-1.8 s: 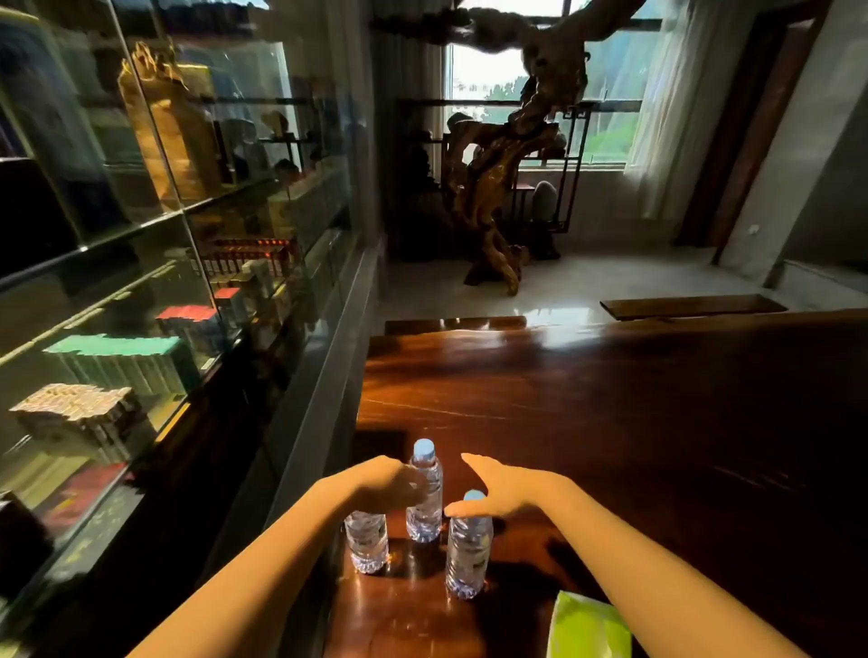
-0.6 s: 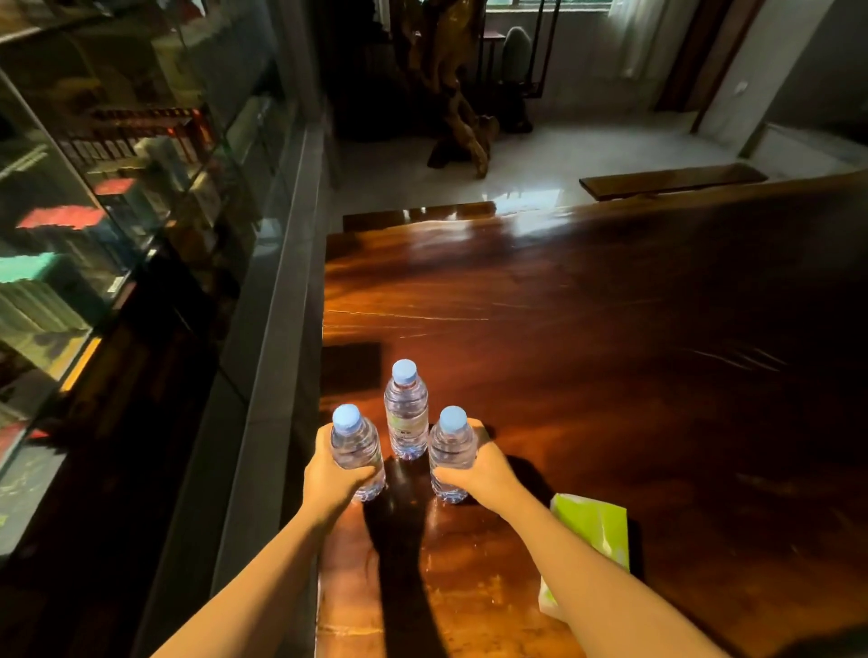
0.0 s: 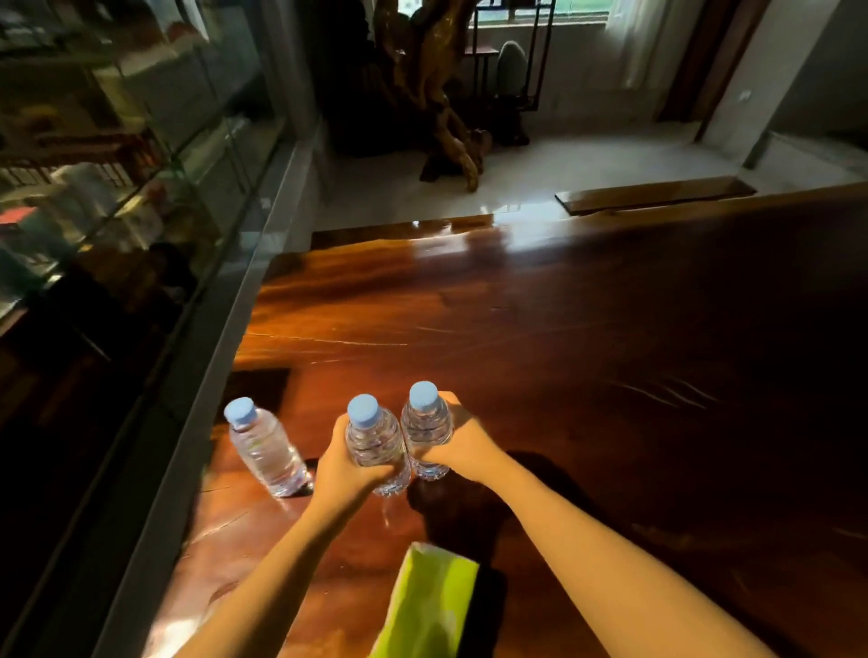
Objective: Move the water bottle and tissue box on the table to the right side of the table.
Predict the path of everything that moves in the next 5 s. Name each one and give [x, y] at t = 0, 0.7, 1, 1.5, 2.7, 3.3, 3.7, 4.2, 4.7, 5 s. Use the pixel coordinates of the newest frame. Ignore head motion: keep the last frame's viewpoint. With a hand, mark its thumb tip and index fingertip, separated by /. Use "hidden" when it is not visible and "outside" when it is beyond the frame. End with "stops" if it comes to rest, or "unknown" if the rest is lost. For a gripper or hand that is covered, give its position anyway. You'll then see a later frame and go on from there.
clear water bottle with blue cap: [377, 444] [583, 384] [607, 373] [594, 372] stops
clear water bottle with blue cap: [427, 430] [643, 371] [660, 364] stops
clear water bottle with blue cap: [267, 449] [267, 449] [267, 449] [267, 449] [267, 449] [273, 443] [275, 444] [297, 469] [342, 481] [403, 469]
green tissue pack: [426, 610] [426, 610] [426, 610] [426, 610] [426, 610] [426, 610] [426, 610] [426, 610] [432, 620] [502, 572]
left hand: [401, 471]/[376, 420] [607, 404]/[580, 363] [631, 393]/[605, 354] [620, 390]/[585, 352] [339, 503]/[342, 501] [278, 454]/[257, 404] [283, 451]/[264, 414] [303, 480]/[289, 441] [354, 500]/[340, 452] [423, 485]/[407, 436]
right hand: [414, 453]/[425, 404] [625, 387]/[638, 351] [643, 377]/[654, 344] [637, 383]/[659, 357] [343, 496]/[391, 450] [267, 478]/[315, 416] [289, 490]/[342, 433] [374, 542]/[433, 495] [407, 580]/[462, 538] [471, 541]/[521, 497]

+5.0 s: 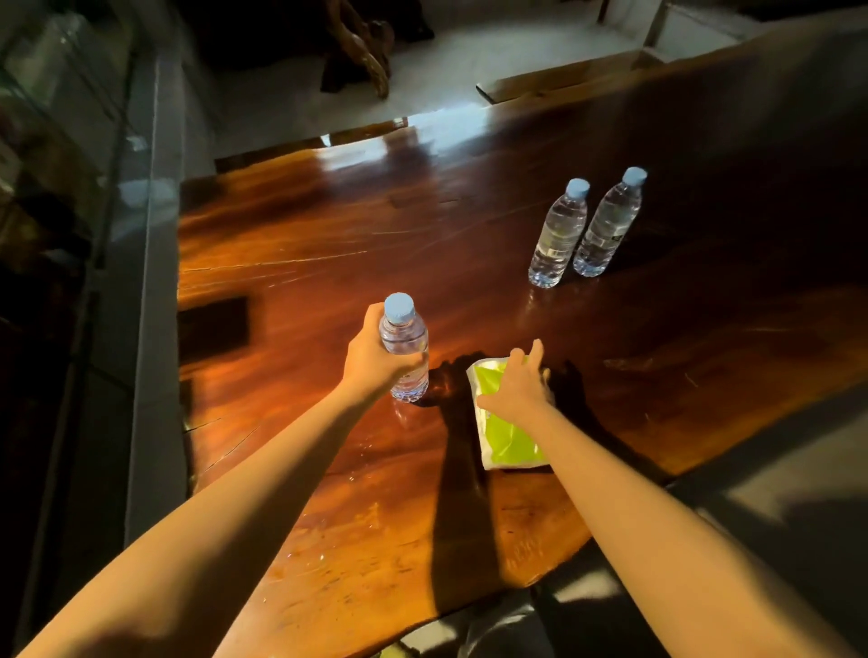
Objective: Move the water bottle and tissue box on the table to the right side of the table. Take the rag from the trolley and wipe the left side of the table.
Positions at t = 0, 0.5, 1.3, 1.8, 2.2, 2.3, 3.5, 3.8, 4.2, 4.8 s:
clear water bottle with blue cap: [404, 347] [549, 288] [591, 279] stops
green tissue pack: [511, 414] [623, 320] [627, 320] [640, 314] [644, 308] stops
left hand: [430, 353]/[404, 313] [583, 291]/[559, 252] [630, 279]/[594, 242] [592, 289]/[560, 271] [508, 365]/[484, 348] [476, 388]/[453, 369] outside unknown
right hand: [477, 401]/[513, 355] [601, 308]/[616, 267] [622, 308]/[625, 265] [630, 296]/[646, 254] [606, 344]/[622, 311] [580, 364]/[596, 336] outside outside unknown

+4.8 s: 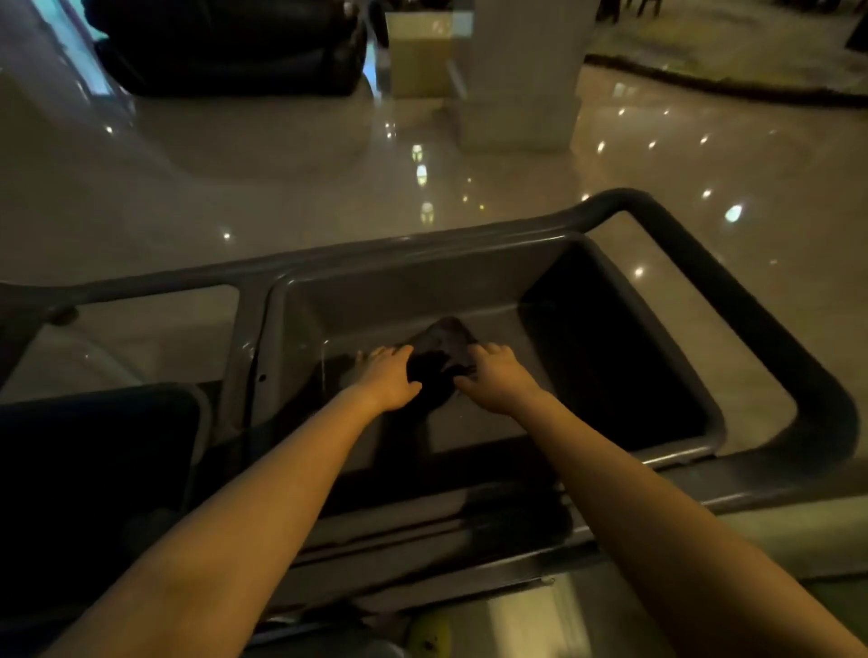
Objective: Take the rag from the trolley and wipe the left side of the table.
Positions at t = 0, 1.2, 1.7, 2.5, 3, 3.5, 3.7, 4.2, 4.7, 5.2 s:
gray-purple rag: [439, 360] [446, 356] [610, 336] outside hidden hidden hidden hidden outside hidden
left hand: [421, 382]/[409, 341] [424, 350]/[424, 339] [587, 336]/[581, 319] outside unknown
right hand: [454, 377]/[470, 348] [458, 348]/[463, 333] [632, 338]/[636, 322] unknown

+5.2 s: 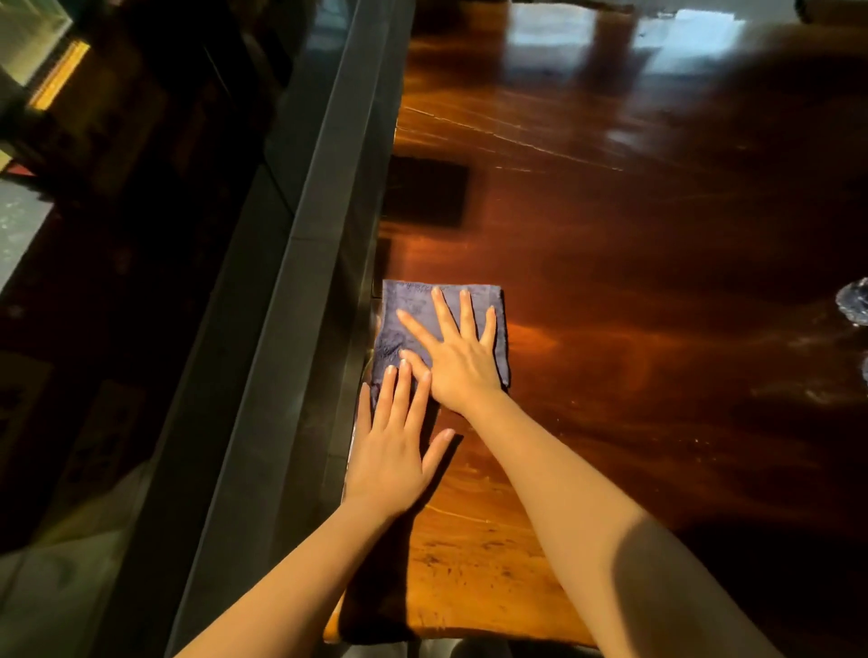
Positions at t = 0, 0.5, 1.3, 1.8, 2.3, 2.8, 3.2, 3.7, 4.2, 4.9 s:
gray-purple rag: [442, 336] [522, 312] [558, 436] [423, 435] [452, 518] [621, 539] [595, 584] [483, 485] [434, 361] [497, 341]
left hand: [448, 427]/[422, 371] [450, 429]/[427, 376] [447, 490]/[419, 432] [423, 563]/[384, 500] [432, 583]/[363, 517] [435, 586]/[366, 507] [433, 580]/[368, 509] [433, 553]/[389, 489] stops
right hand: [406, 349]/[407, 305] [486, 314]/[495, 280] [514, 409]/[560, 385] [373, 428]/[401, 380] [406, 526]/[413, 465] [572, 532]/[596, 479] [531, 564]/[580, 523] [430, 491]/[448, 434] [384, 369]/[400, 323] [459, 339]/[474, 301]

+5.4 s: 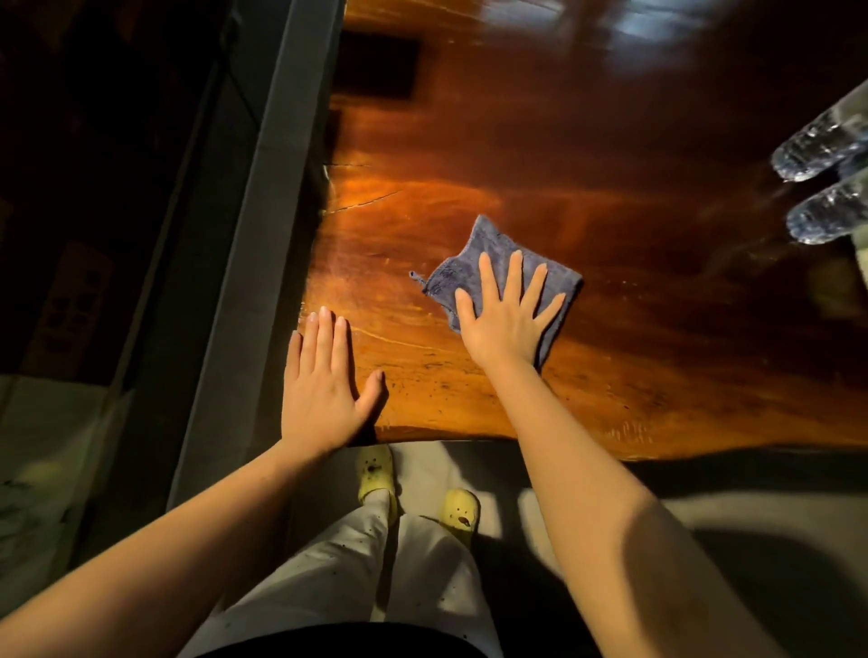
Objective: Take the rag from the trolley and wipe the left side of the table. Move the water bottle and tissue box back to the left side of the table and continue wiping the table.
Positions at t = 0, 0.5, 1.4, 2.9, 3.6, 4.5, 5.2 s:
clear water bottle with blue cap: [827, 137] [827, 137] [827, 137] outside [674, 121] [358, 110] [356, 96]
clear water bottle with blue cap: [831, 210] [831, 210] [831, 210] outside [742, 141] [437, 128] [431, 106]
gray-purple rag: [502, 290] [437, 373] [445, 377] stops
left hand: [379, 367]/[339, 320] [358, 367]/[335, 328] [567, 256]/[557, 227] outside [738, 119]/[728, 50] [377, 101]/[346, 40] [383, 88]/outside
right hand: [460, 289]/[490, 253] [386, 385]/[414, 337] [583, 272]/[615, 259] [855, 188]/outside [713, 144]/[770, 98] [403, 137]/[435, 108] [392, 114]/[436, 80]

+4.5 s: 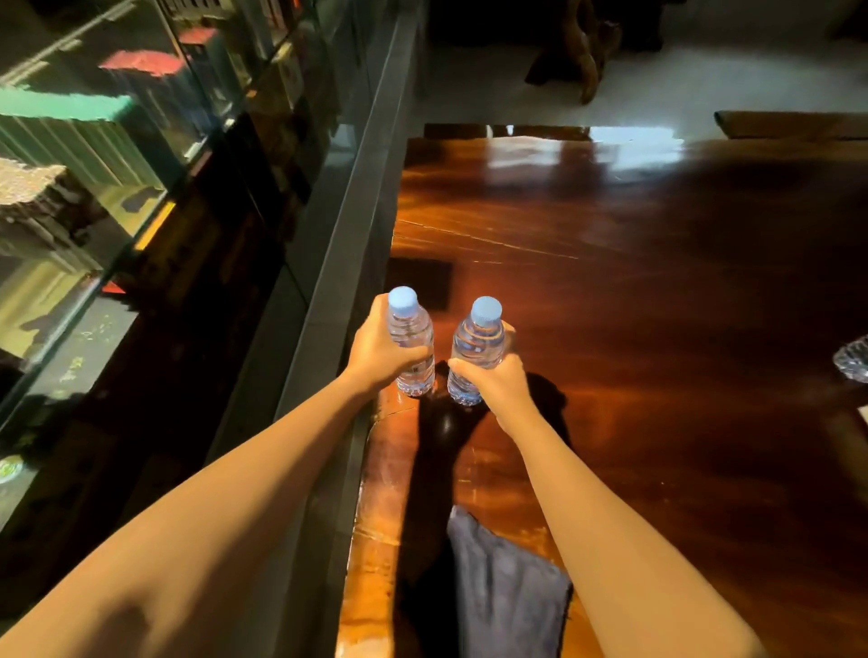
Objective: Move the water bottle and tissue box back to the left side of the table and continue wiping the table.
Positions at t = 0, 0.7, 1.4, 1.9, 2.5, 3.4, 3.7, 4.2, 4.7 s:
clear water bottle with blue cap: [853, 360] [853, 360] [853, 360] [853, 360] [853, 360] [826, 352] [714, 348] [544, 344] [515, 338]
clear water bottle with blue cap: [476, 351] [471, 335] [454, 342] stops
green tissue pack: outside outside outside outside outside outside [806, 419] [625, 398] [601, 374]
left hand: [432, 350]/[408, 307] [437, 341]/[401, 272] [601, 407]/[565, 379] [844, 425]/[825, 373] outside outside [791, 377]/[762, 322] [591, 371]/[566, 319] [557, 360]/[527, 314]
right hand: [450, 367]/[474, 338] [442, 351]/[475, 318] [597, 429]/[618, 370] [815, 442]/[864, 391] outside outside [785, 433]/[795, 367] [611, 423]/[600, 358] [595, 400]/[568, 335]

